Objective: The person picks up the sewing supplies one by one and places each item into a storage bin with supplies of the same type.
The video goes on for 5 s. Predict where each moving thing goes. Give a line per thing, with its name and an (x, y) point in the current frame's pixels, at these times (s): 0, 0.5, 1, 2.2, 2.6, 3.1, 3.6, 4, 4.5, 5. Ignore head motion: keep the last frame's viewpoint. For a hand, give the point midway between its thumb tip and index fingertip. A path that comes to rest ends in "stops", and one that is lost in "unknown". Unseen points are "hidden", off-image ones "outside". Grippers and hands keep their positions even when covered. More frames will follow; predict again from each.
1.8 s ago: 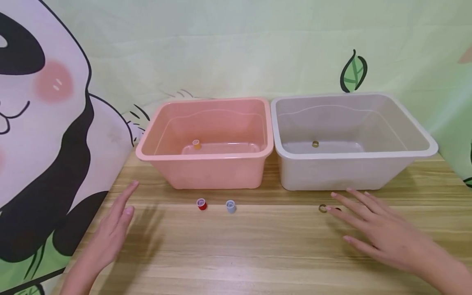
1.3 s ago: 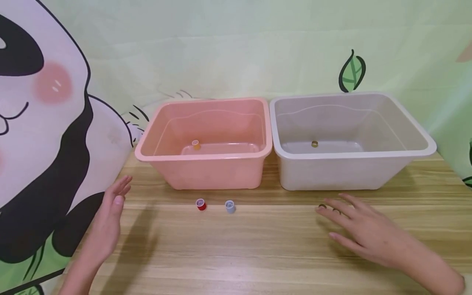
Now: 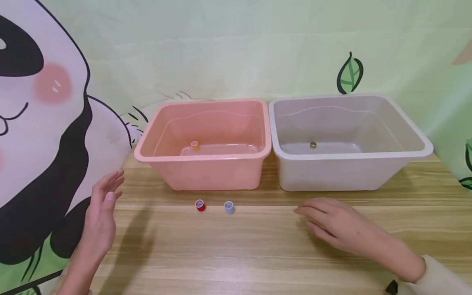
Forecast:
left hand: (122, 178) (129, 176) (131, 176) (132, 171) (134, 162) (136, 156) (140, 151) (143, 151) (141, 147) (147, 148)
right hand: (293, 211) (292, 209) (286, 211) (282, 212) (276, 212) (271, 210) (265, 211) (264, 211) stops

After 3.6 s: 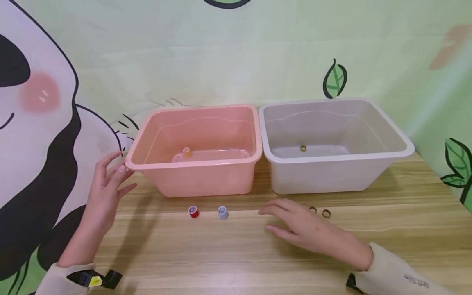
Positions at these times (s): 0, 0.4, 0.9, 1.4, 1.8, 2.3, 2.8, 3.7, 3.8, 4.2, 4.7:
right hand: (258, 214) (257, 215) (256, 215) (254, 216) (250, 213) (238, 208) (234, 206) (230, 205) (229, 205) (226, 205) (223, 207)

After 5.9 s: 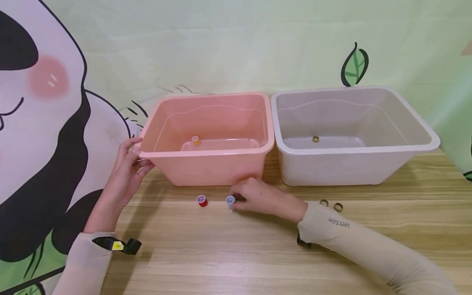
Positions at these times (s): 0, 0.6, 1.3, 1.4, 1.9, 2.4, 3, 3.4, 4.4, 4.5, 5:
light blue thread spool: (231, 202) (230, 198) (230, 198) (230, 198) (232, 196) (234, 195) (235, 195) (238, 191) (246, 192) stops
right hand: (228, 200) (227, 198) (227, 196) (228, 196) (230, 195) (232, 194) (233, 193) (235, 191) (242, 190) stops

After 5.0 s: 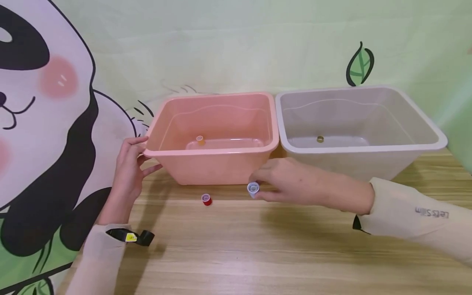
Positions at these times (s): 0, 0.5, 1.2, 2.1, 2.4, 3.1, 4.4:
light blue thread spool: (254, 189) (254, 182) (254, 180) (251, 165) (249, 161) (247, 144) (240, 122)
right hand: (249, 188) (249, 182) (249, 181) (247, 168) (245, 163) (244, 148) (238, 128)

